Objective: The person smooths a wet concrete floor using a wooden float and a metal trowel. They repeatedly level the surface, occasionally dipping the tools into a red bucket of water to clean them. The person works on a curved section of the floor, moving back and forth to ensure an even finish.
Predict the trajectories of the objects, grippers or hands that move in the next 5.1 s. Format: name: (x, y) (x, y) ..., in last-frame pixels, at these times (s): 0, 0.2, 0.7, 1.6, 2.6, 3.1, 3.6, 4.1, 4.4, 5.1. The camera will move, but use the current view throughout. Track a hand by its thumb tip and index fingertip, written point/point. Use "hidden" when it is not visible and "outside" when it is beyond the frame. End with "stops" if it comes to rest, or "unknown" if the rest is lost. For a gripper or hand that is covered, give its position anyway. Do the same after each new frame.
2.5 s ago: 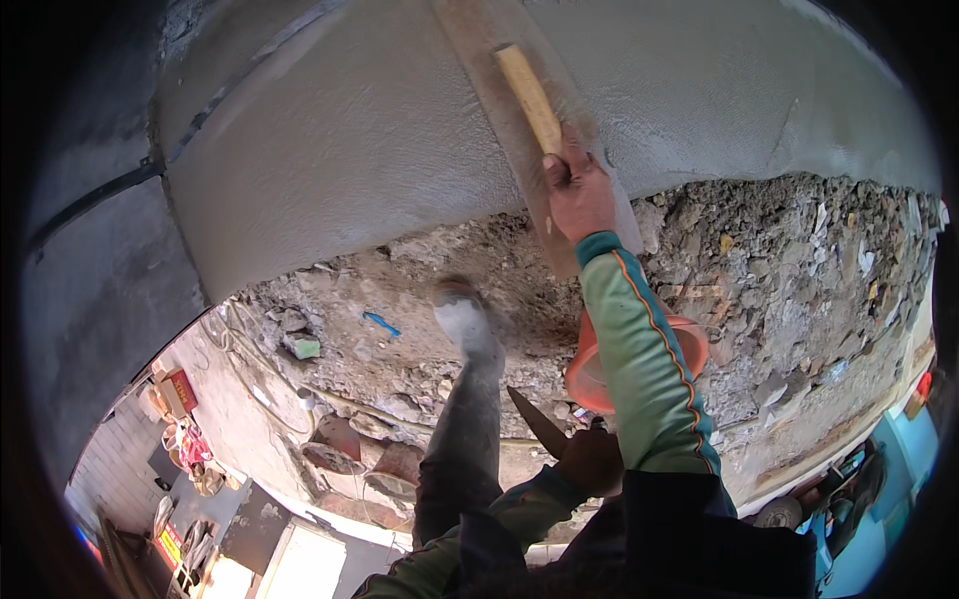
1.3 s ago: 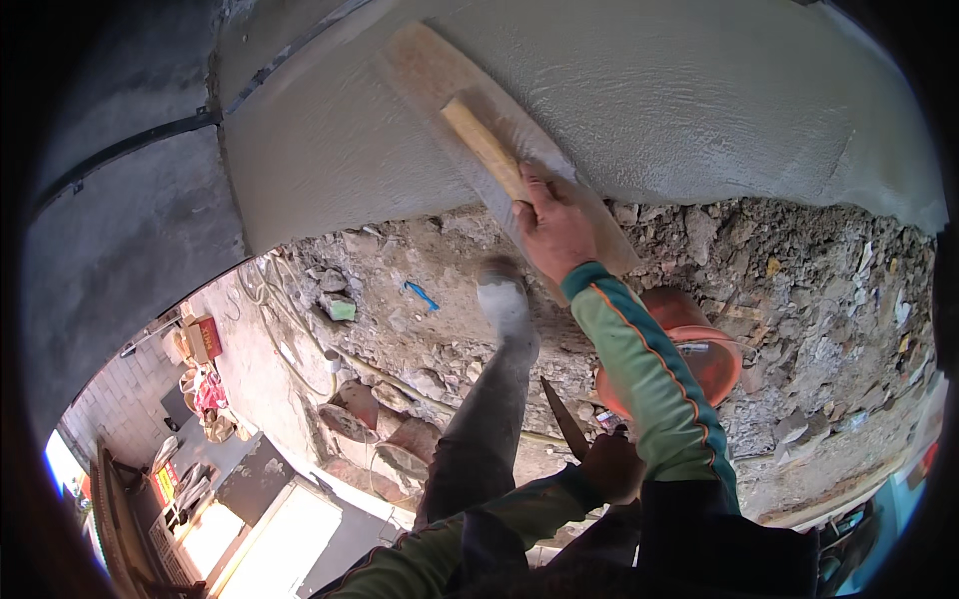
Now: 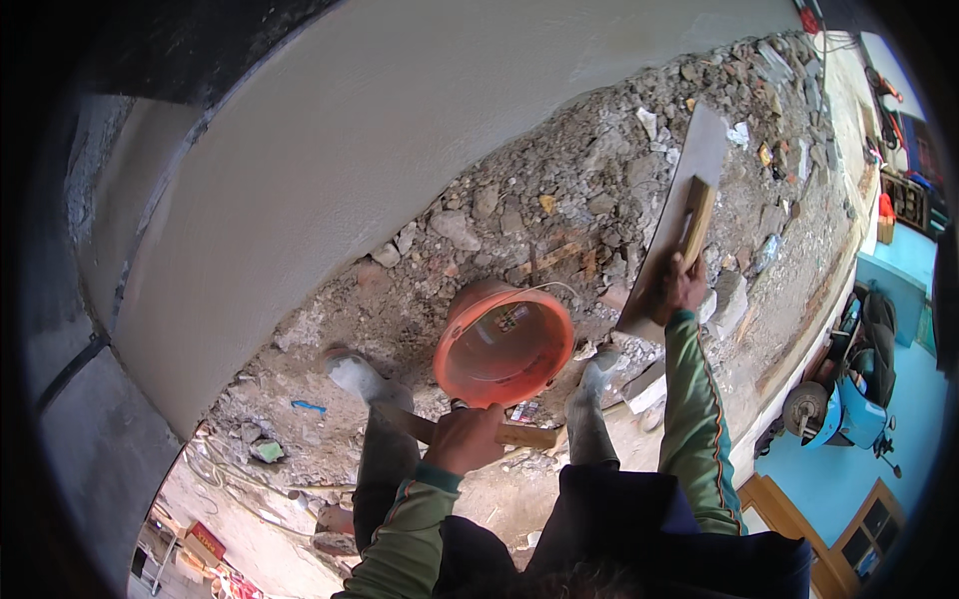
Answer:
long wooden float: (682, 222) (685, 344) (687, 489) (831, 241) (530, 150) (328, 183) (400, 110) (495, 78) (538, 69) (704, 53)
metal trowel with wooden handle: (457, 433) (470, 420) (450, 570) (572, 504) (664, 376) (571, 397) (560, 396) (537, 376) (492, 393) (427, 431)
left hand: (495, 443)/(494, 424) (481, 442)/(484, 423) (470, 578)/(446, 571) (609, 481)/(575, 481) (680, 357)/(662, 355) (586, 389)/(564, 379) (578, 387)/(557, 372) (555, 364)/(534, 347) (516, 373)/(483, 357) (451, 417)/(421, 414)
right hand: (679, 257)/(692, 249) (689, 384)/(702, 371) (690, 495)/(690, 494) (849, 258)/(845, 264) (588, 158)/(565, 136) (351, 192)/(340, 176) (408, 128)/(407, 114) (511, 93)/(504, 79) (560, 81)/(550, 69) (713, 60)/(710, 60)

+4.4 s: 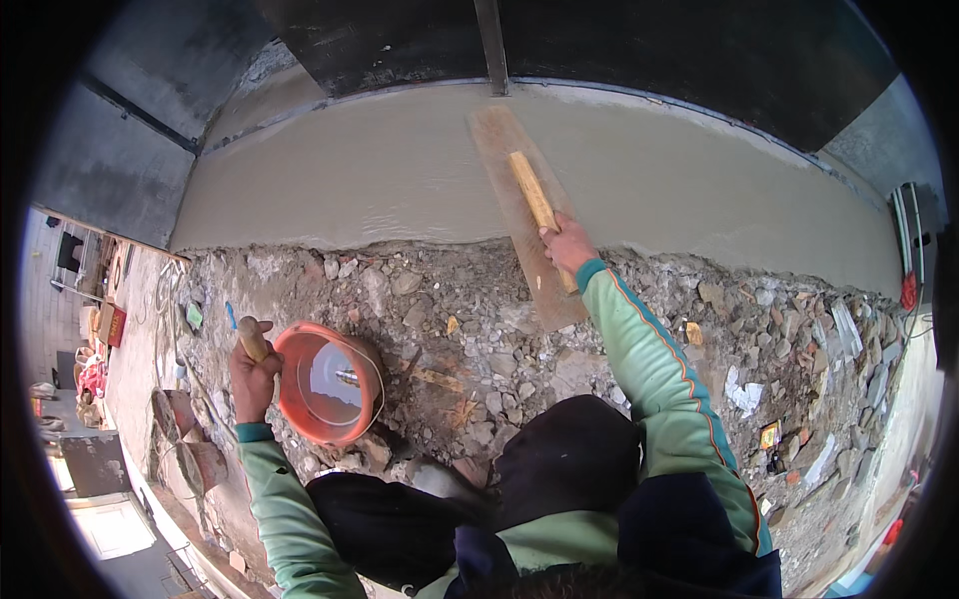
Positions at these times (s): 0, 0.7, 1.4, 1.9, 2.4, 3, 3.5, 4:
long wooden float: (535, 210) (744, 277) (561, 187) (580, 202) (647, 216) (667, 212) (585, 213) (654, 215)
metal trowel with wooden handle: (252, 344) (237, 360) (243, 385) (238, 383) (255, 369) (245, 371) (250, 361) (236, 378)
left hand: (276, 359)/(271, 326) (254, 372)/(247, 353) (259, 396)/(251, 384) (255, 391)/(246, 377) (269, 383)/(261, 368) (260, 382)/(253, 368) (264, 373)/(253, 363) (255, 386)/(248, 378)
right hand: (545, 229)/(553, 219) (751, 287)/(748, 287) (565, 204)/(577, 186) (579, 223)/(595, 203) (641, 231)/(655, 216) (669, 228)/(673, 223) (602, 239)/(611, 216) (669, 236)/(676, 220)

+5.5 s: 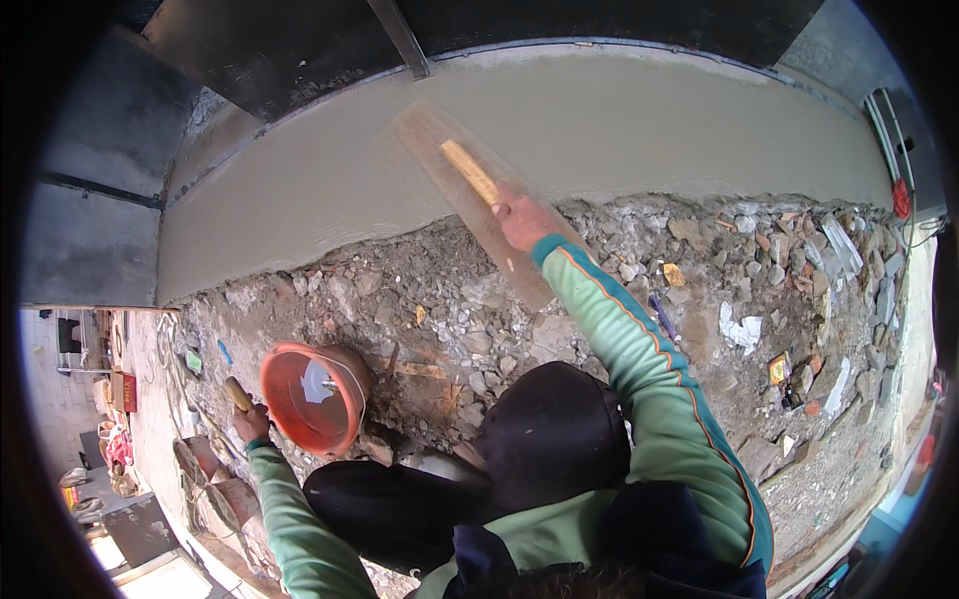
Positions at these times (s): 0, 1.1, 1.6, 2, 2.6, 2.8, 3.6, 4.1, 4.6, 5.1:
long wooden float: (482, 192) (637, 180) (368, 227) (442, 185) (636, 156) (713, 163) (500, 184) (339, 243) (445, 178) (654, 168)
metal trowel with wooden handle: (241, 400) (252, 386) (246, 432) (243, 429) (245, 412) (247, 407) (252, 399) (244, 442) (252, 397) (244, 399)
left hand: (260, 405)/(251, 395) (267, 394)/(257, 387) (264, 438)/(252, 429) (264, 430)/(253, 420) (260, 418)/(254, 413) (263, 415)/(257, 410) (269, 405)/(258, 400) (261, 447)/(245, 438) (262, 413)/(250, 403) (257, 403)/(250, 396)
right hand: (503, 205)/(506, 182) (659, 220)/(664, 194) (386, 231)/(382, 208) (464, 185)/(465, 163) (655, 168)/(656, 154) (723, 177)/(725, 166) (541, 204)/(538, 180) (352, 237)/(347, 217) (450, 190)/(455, 168) (677, 183)/(681, 168)

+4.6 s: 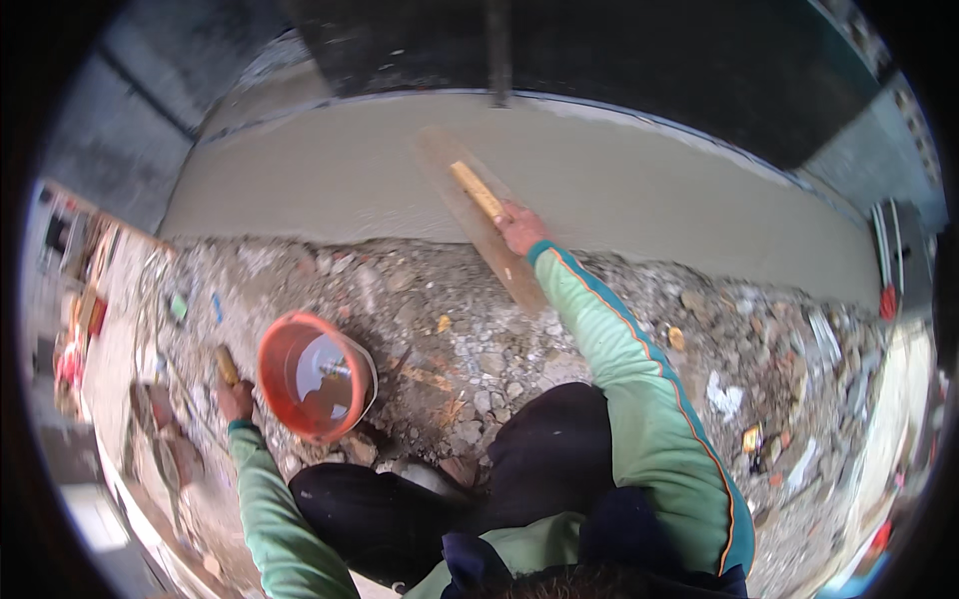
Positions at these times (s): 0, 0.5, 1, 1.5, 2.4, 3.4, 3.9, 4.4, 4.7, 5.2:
long wooden float: (484, 207) (665, 241) (779, 335) (772, 378) (761, 322) (581, 333) (688, 555) outside outside outside
metal trowel with wooden handle: (229, 370) (218, 370) (223, 360) (240, 358) (269, 434) (324, 458) (343, 465) (343, 465) (343, 465) hidden
left hand: (235, 390)/(224, 376) (227, 378)/(222, 369) (228, 378)/(220, 367) (255, 383)/(245, 362) (288, 446)/(284, 435) (322, 466)/(306, 461) (285, 524)/(278, 504) (269, 476)/(276, 450) (284, 399)/(293, 378) (704, 455)/(671, 421)
right hand: (487, 219)/(494, 200) (682, 257)/(687, 246) (782, 341)/(779, 341) (752, 382)/(749, 390) (736, 337)/(748, 348) (623, 373)/(629, 346) (683, 587)/(701, 581) outside outside outside

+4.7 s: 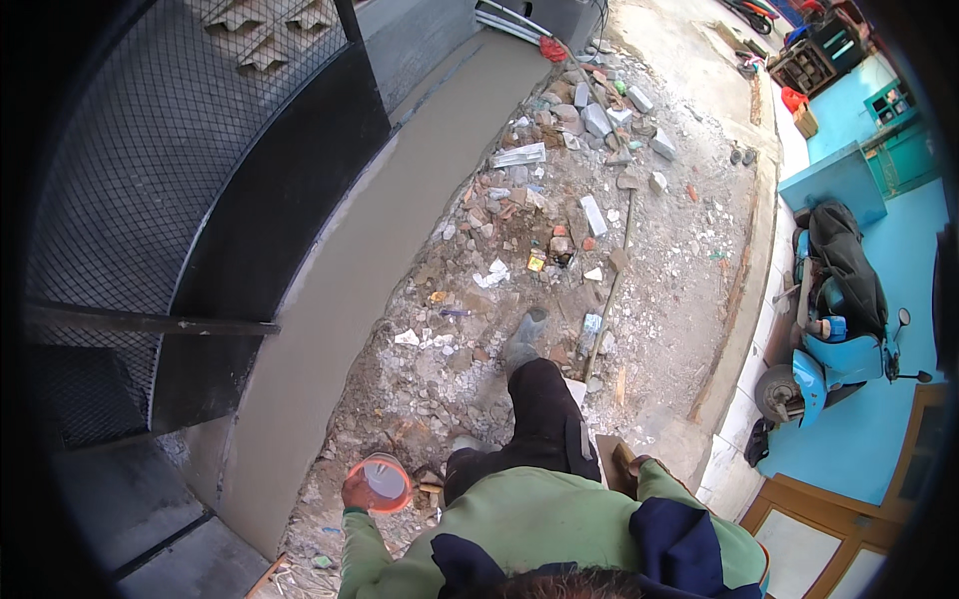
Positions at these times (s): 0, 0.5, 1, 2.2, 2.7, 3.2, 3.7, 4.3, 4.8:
long wooden float: (620, 464) (649, 344) (670, 248) (519, 62) (547, 76) (547, 85) (523, 85) (541, 76) (520, 107)
left hand: (364, 480)/(360, 476) (424, 382)/(415, 380) (454, 329)/(441, 331) (524, 136)/(512, 127) (526, 132)/(519, 125) (528, 132)/(522, 124) (526, 144)/(517, 137) (535, 149)/(526, 142) (537, 152)/(528, 145)
right hand: (623, 470)/(632, 468) (655, 347)/(665, 357) (675, 255)/(681, 262) (527, 64)/(528, 61) (554, 78)/(555, 76) (559, 88)/(559, 83) (535, 86)/(533, 79) (550, 78)/(550, 71) (540, 109)/(534, 100)

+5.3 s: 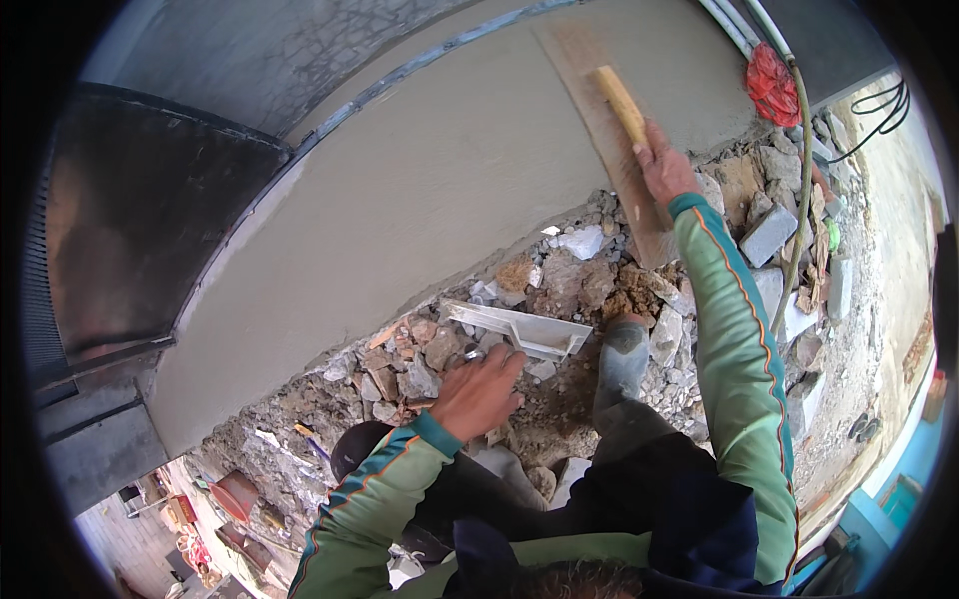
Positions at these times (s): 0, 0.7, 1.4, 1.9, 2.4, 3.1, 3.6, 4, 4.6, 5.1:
long wooden float: (617, 127) (618, 156) (637, 182) (752, 216) (713, 187) (744, 179) (619, 123) (615, 157) (483, 170) (570, 134)
left hand: (516, 399)/(519, 355) (513, 404)/(518, 363) (517, 399)/(523, 361) (491, 413)/(488, 373) (513, 398)/(519, 357) (515, 394)/(521, 352) (523, 394)/(528, 356) (524, 399)/(528, 360) (515, 400)/(521, 362) (515, 414)/(525, 371)
right hand: (643, 146)/(654, 122) (646, 176)/(657, 147) (675, 215)/(680, 184) (762, 237)/(771, 220) (730, 206)/(739, 191) (746, 189)/(755, 180) (642, 138)/(654, 116) (637, 184)/(646, 154) (513, 185)/(515, 152) (589, 144)/(602, 123)

